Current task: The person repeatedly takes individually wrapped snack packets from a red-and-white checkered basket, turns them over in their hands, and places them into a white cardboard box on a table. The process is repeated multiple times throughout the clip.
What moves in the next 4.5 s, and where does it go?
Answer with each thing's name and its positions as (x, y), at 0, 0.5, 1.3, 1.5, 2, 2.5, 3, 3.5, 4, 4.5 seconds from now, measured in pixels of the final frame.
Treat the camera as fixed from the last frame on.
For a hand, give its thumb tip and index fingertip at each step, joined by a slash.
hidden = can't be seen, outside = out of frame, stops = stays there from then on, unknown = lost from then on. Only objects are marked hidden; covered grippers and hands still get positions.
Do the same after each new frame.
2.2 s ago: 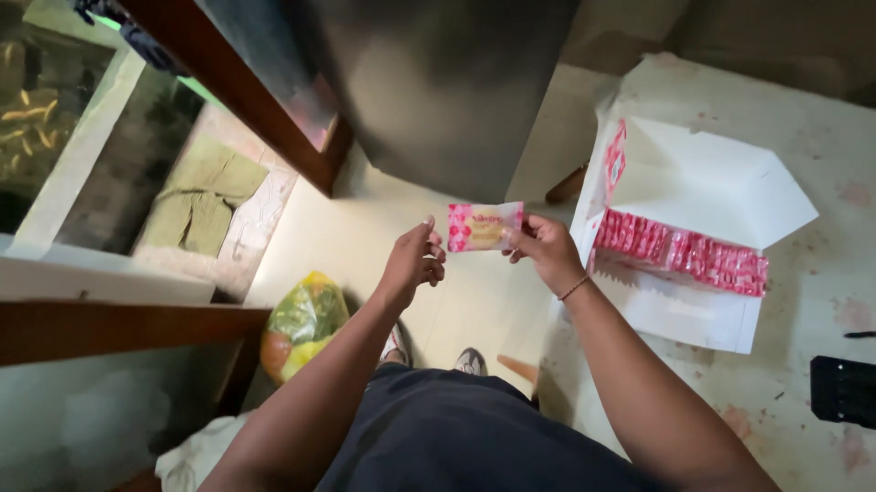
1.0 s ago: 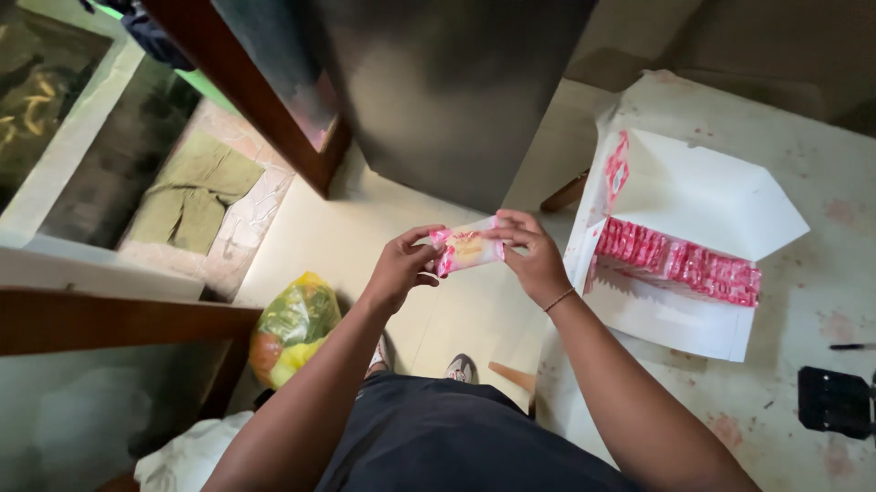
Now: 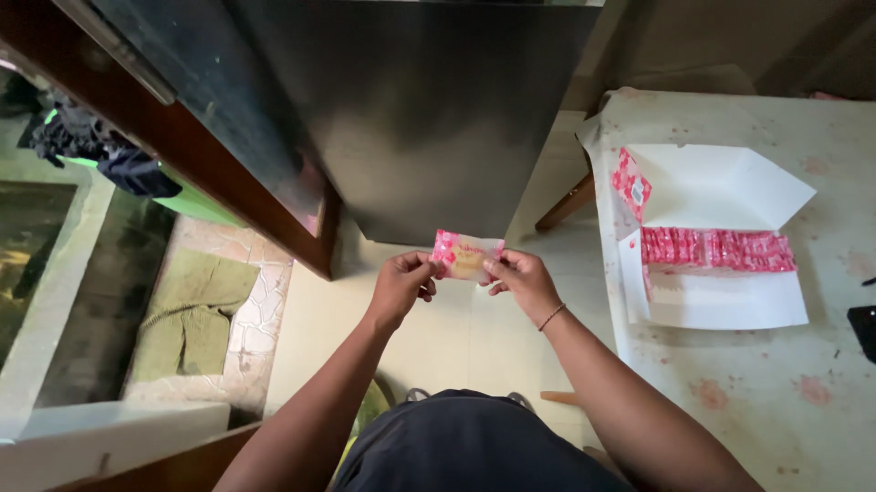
pink and clear snack packet: (467, 257) (418, 278) (408, 279) (417, 278) (458, 261) (500, 307) (523, 301) (530, 307) (587, 323) (682, 288)
left hand: (437, 262)/(440, 271) (393, 279)/(400, 284) (393, 280)/(396, 291) (403, 278)/(405, 290) (428, 263)/(440, 267) (476, 267)/(519, 282) (490, 299)/(502, 296) (503, 301)/(502, 284) (584, 306)/(579, 280) (614, 292)/(588, 256)
right hand: (489, 262)/(483, 265) (431, 281)/(429, 280) (435, 274)/(432, 281) (447, 274)/(445, 283) (485, 274)/(483, 267) (516, 304)/(506, 291) (544, 299)/(536, 294) (567, 316)/(553, 313) (593, 327)/(590, 310) (683, 296)/(682, 285)

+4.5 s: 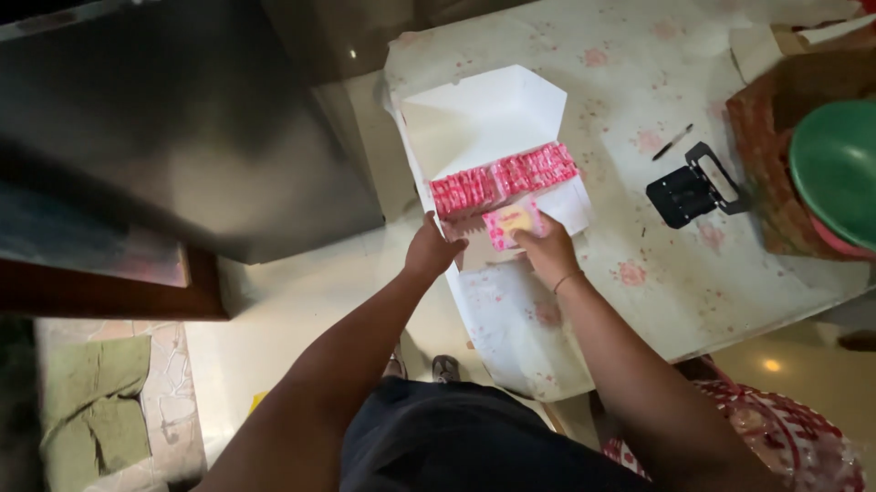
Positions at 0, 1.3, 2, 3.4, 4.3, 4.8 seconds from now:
pink and clear snack packet: (513, 224) (458, 238) (444, 230) (466, 228) stops
left hand: (464, 244)/(433, 214) (452, 243)/(442, 226) (449, 250)/(457, 238) (669, 408)/(675, 422) (667, 441)/(684, 416) (666, 458)/(683, 439)
right hand: (515, 232)/(515, 219) (461, 256)/(454, 230) (436, 286)/(443, 234) (651, 421)/(651, 407) outside/(679, 463) (677, 466)/(691, 445)

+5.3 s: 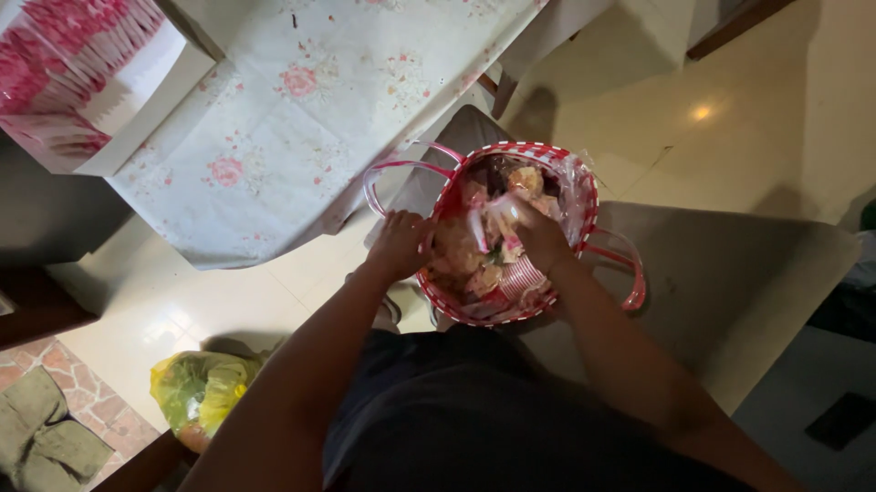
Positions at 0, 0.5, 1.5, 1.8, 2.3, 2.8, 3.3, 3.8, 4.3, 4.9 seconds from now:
pink and clear snack packet: (494, 225) (428, 207) (117, 379) (105, 388) (86, 366) (36, 314) (65, 331) (32, 348) (32, 388) (35, 454)
left hand: (427, 248)/(433, 226) (412, 238)/(412, 234) (96, 412)/(116, 418) (80, 429)/(98, 430) (64, 388)/(83, 392) (12, 378)/(33, 352) (51, 354)/(76, 341) (30, 384)/(43, 372) (6, 424)/(19, 405) (31, 460)/(44, 421)
right hand: (514, 227)/(513, 194) (434, 221)/(423, 209) (132, 360)/(151, 354) (123, 369)/(138, 359) (87, 350)/(99, 344) (60, 287)/(78, 291) (58, 313)/(71, 312) (39, 322)/(54, 317) (38, 375)/(55, 367) (52, 466)/outside

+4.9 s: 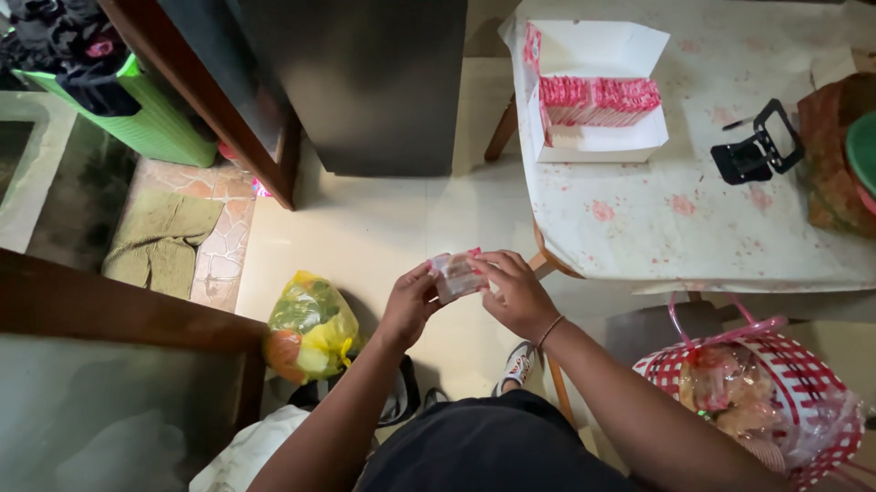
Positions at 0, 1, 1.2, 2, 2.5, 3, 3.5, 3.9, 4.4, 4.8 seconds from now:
pink and clear snack packet: (458, 275) (467, 243) (487, 232) (506, 216) (496, 202) (486, 211) (469, 205) (444, 218) (414, 226) (407, 225)
left hand: (434, 272)/(448, 258) (452, 251)/(459, 255) (472, 239)/(480, 245) (505, 224)/(496, 219) (493, 216)/(482, 207) (477, 219)/(465, 211) (471, 227)/(449, 205) (437, 241)/(438, 228) (404, 245)/(408, 230) (398, 241)/(387, 224)
right hand: (485, 292)/(470, 261) (476, 257)/(478, 239) (497, 240)/(501, 231) (514, 209)/(511, 215) (513, 216)/(517, 210) (512, 217)/(502, 209) (488, 218)/(484, 196) (448, 208)/(458, 217) (426, 208)/(431, 208) (425, 215)/(422, 216)

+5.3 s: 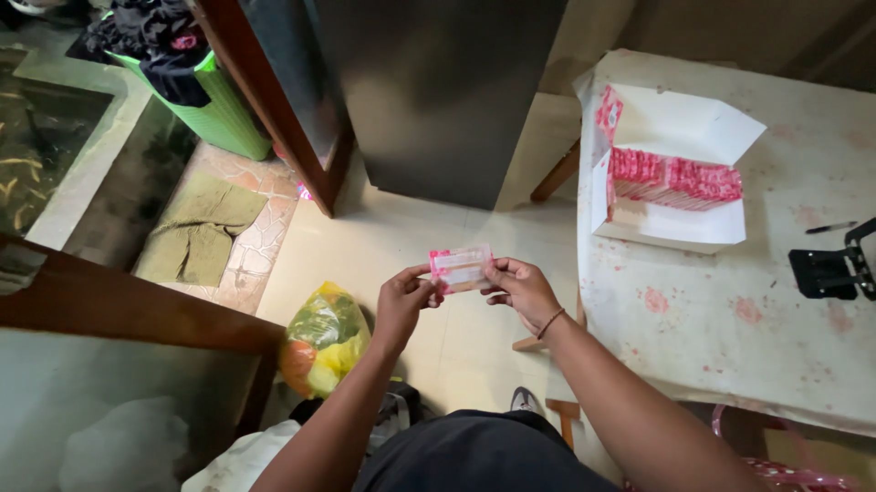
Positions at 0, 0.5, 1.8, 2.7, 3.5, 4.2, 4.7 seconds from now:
pink and clear snack packet: (461, 269) (494, 264) (490, 286) (421, 280) (432, 310) (483, 291) (532, 286)
left hand: (434, 281)/(436, 268) (471, 281)/(476, 266) (470, 280)/(469, 284) (411, 282)/(424, 281) (426, 303)/(428, 302) (464, 288)/(463, 295) (512, 284)/(511, 291)
right hand: (489, 268)/(484, 273) (524, 280)/(517, 269) (514, 276)/(513, 281) (424, 308)/(428, 304) (436, 293)/(438, 296) (507, 284)/(502, 287) (552, 283)/(544, 287)

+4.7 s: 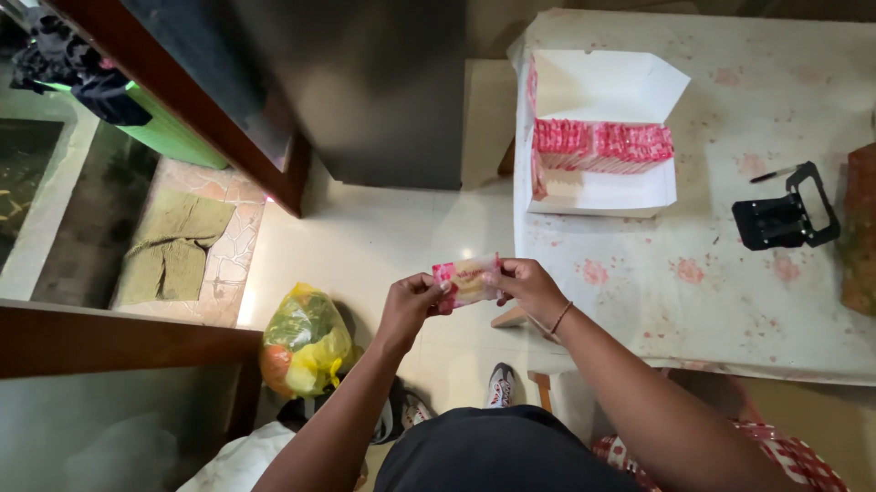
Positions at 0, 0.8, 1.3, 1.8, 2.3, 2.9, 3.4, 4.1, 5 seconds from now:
pink and clear snack packet: (467, 283) (506, 270) (512, 279) (511, 266) (472, 231) (427, 217) (423, 211) (489, 237) (543, 176)
left hand: (445, 284)/(446, 291) (495, 268)/(498, 269) (507, 274)/(506, 279) (488, 250)/(496, 269) (445, 214)/(453, 237) (396, 192)/(408, 217) (393, 187)/(402, 210) (493, 208)/(484, 225) (528, 196)/(512, 178)
right hand: (486, 278)/(482, 281) (520, 265)/(510, 263) (524, 267)/(514, 271) (531, 246)/(525, 259) (499, 205)/(498, 227) (454, 193)/(455, 210) (451, 187)/(455, 205) (503, 244)/(511, 210) (538, 185)/(544, 172)

